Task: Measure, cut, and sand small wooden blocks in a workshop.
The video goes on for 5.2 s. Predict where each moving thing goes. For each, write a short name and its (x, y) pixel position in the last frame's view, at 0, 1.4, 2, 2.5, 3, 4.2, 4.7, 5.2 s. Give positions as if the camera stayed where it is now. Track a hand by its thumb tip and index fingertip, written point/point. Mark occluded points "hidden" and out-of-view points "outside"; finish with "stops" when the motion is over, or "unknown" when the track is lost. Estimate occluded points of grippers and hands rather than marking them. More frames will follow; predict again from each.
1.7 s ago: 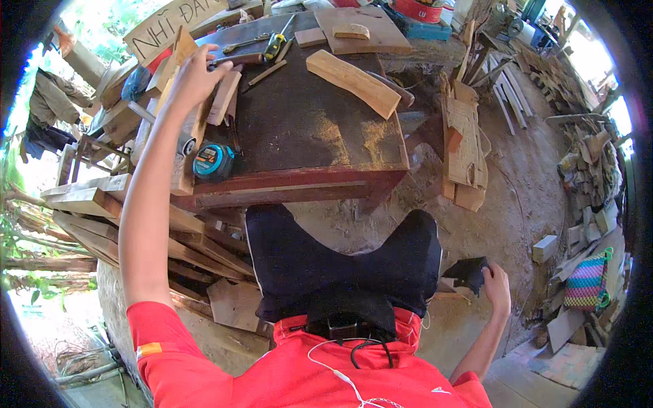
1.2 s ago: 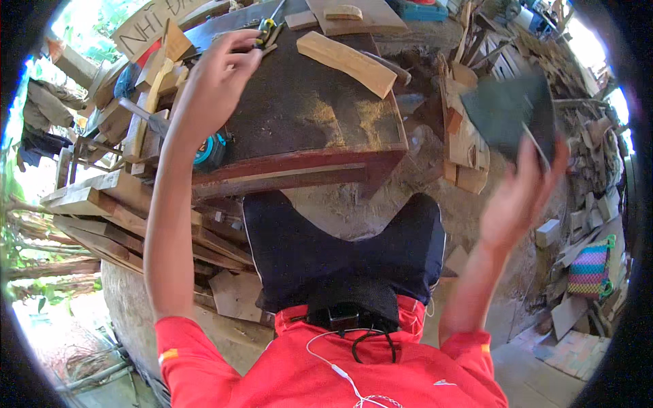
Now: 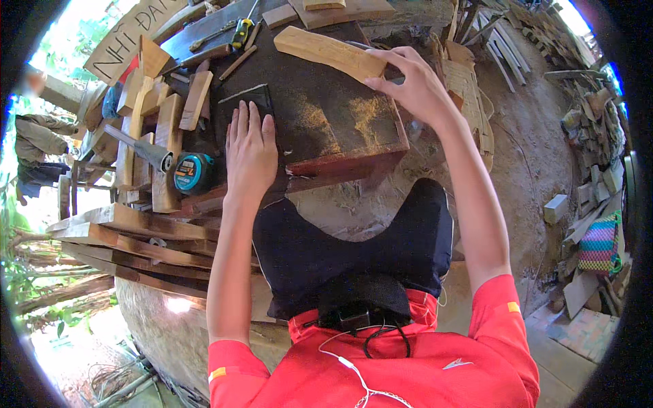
dark folded leather-like sheet: (250, 128) (344, 102) (384, 112) (358, 89) (484, 128) (546, 258) (328, 127) (446, 152)
long curved light wooden block: (331, 52) (313, 46) stops
left hand: (267, 120)/(246, 104) (370, 98)/(351, 75) (393, 70)/(387, 74) (328, 52)/(340, 48) (485, 83)/(497, 92) (353, 200)/(359, 210) (297, 148)/(288, 119) (455, 189)/(448, 180)
right hand: (371, 81)/(373, 50) (453, 176)/(447, 159) (414, 187)/(409, 178) (406, 188)/(405, 179) (474, 178)/(455, 168) (560, 237)/(564, 234) (364, 188)/(352, 172) (469, 216)/(465, 192)

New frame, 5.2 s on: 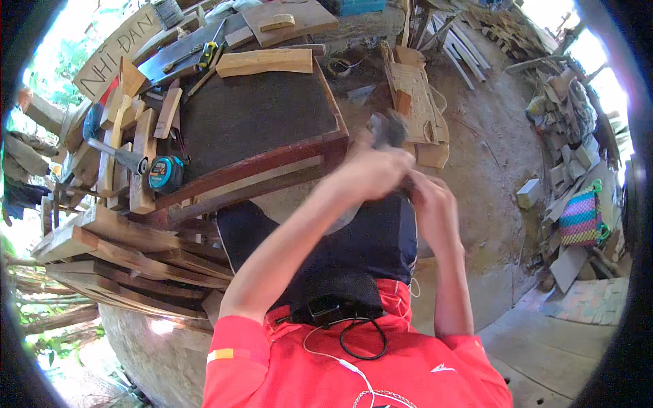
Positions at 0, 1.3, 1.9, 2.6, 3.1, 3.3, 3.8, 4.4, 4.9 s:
dark folded leather-like sheet: (389, 138) (544, 70) (396, 207) (425, 206) (410, 72) (387, 1) (382, 192) (380, 170) (361, 180)
left hand: (404, 171)/(399, 166) (290, 199)/(298, 194) (259, 196)/(275, 193) (260, 201)/(273, 198) (261, 200)/(274, 198) (258, 202)/(271, 200) (258, 202)/(271, 209) (342, 169)/(377, 172) (339, 143)/(369, 133)
right hand: (419, 192)/(410, 170) (570, 92)/(566, 73) (429, 179)/(418, 177) (427, 192)/(427, 189) unknown

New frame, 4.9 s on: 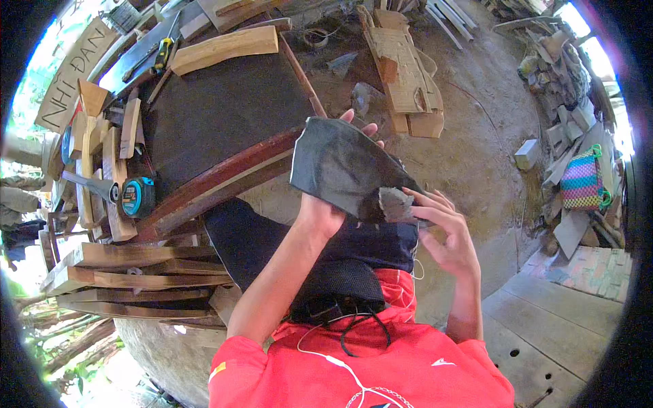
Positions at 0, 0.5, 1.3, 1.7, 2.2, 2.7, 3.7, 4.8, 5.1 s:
dark folded leather-like sheet: (349, 171) (336, 167) (383, 159) (400, 160) (403, 155) (397, 127) (378, 165) (359, 193) (287, 134)
left hand: (318, 132)/(352, 115) (328, 132)/(350, 110) (350, 134)/(357, 124) (365, 148)/(349, 131) (376, 150)/(363, 132) (373, 157)/(382, 144) (341, 148)/(354, 148) (359, 159)/(342, 146) (178, 84)/(174, 82)
right hand: (423, 234)/(412, 211) (367, 224)/(391, 172) (435, 160)/(428, 162) (473, 134)/(465, 134) (449, 145)/(453, 144) (399, 165)/(415, 153) (418, 148)/(429, 107) (370, 197)/(379, 183) (395, 167)/(398, 162)

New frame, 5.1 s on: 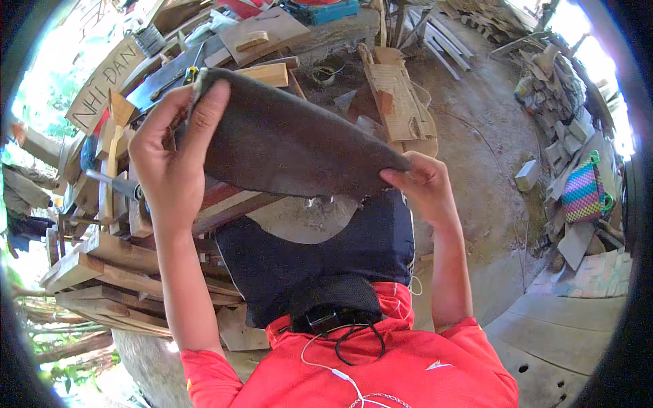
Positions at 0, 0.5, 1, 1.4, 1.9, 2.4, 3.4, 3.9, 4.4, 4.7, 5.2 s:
dark folded leather-like sheet: (291, 141) (309, 154) (305, 188) (305, 219) (333, 211) hidden hidden (385, 124) (349, 212) (330, 253) (217, 222)
left hand: (223, 94)/(218, 94) (226, 126)/(231, 138) (245, 172)/(250, 183) (243, 195)/(248, 201) (265, 212)/(272, 214) (263, 221)/(269, 223) (276, 223)/(277, 227) (278, 223)/(279, 228) (278, 226)/(275, 220) (274, 228)/(269, 219) (197, 263)/(194, 256)
right hand: (381, 175)/(384, 172) (402, 144)/(399, 154) (372, 163)/(367, 168) (358, 209)/(348, 221) (379, 193)/(370, 195) unknown

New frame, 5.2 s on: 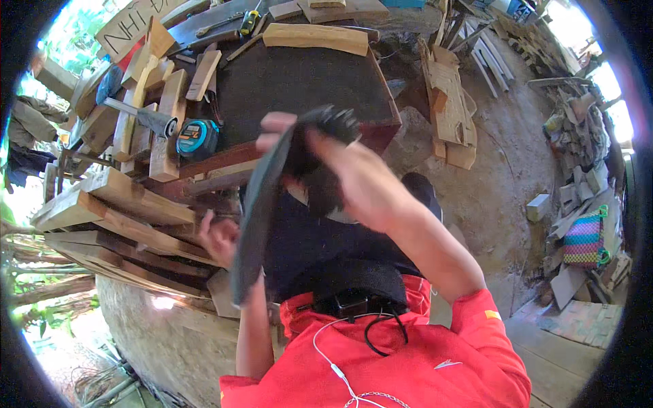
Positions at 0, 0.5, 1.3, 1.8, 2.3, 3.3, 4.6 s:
dark folded leather-like sheet: (286, 178) (282, 191) (445, 184) (470, 185) (439, 168) (388, 141) (329, 87)
left hand: (222, 222)/(218, 212) (276, 203)/(279, 190) (374, 204)/(374, 203) (401, 179)/(400, 183) (399, 125)/(388, 111) (460, 92)/(450, 48) outside
right hand: (312, 131)/(276, 128) (321, 198)/(310, 211) (461, 188)/(478, 184) (508, 191)/(505, 184) (468, 204)/(468, 196) (425, 193)/(432, 167) (441, 149)/(431, 125)

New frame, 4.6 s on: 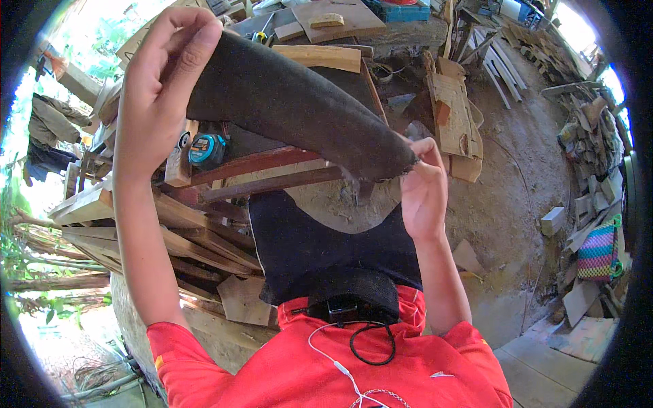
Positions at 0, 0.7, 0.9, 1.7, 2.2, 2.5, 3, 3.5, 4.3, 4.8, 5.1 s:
dark folded leather-like sheet: (296, 107) (289, 132) (294, 133) (301, 140) (366, 150) (468, 220) (537, 2) (302, 255) (315, 264) (232, 144) (295, 137)
left hand: (211, 32)/(216, 25) (275, 65)/(273, 51) (284, 85)/(278, 66) (309, 102)/(295, 84) (383, 106)/(365, 88) (475, 166)/(474, 143) (323, 191)/(351, 193) (228, 207)/(249, 200) (214, 220)/(228, 213) (144, 200)/(149, 178) (276, 143)/(274, 133)
right hand: (419, 158)/(409, 135) (309, 177)/(307, 178) (318, 180)/(327, 178) (325, 162)/(321, 182) (396, 182)/(384, 194) (494, 226)/(485, 220) (490, 74)/(494, 64) (329, 234)/(319, 233) (320, 285)/(317, 275) (274, 151)/(255, 153) (314, 166)/(303, 171)

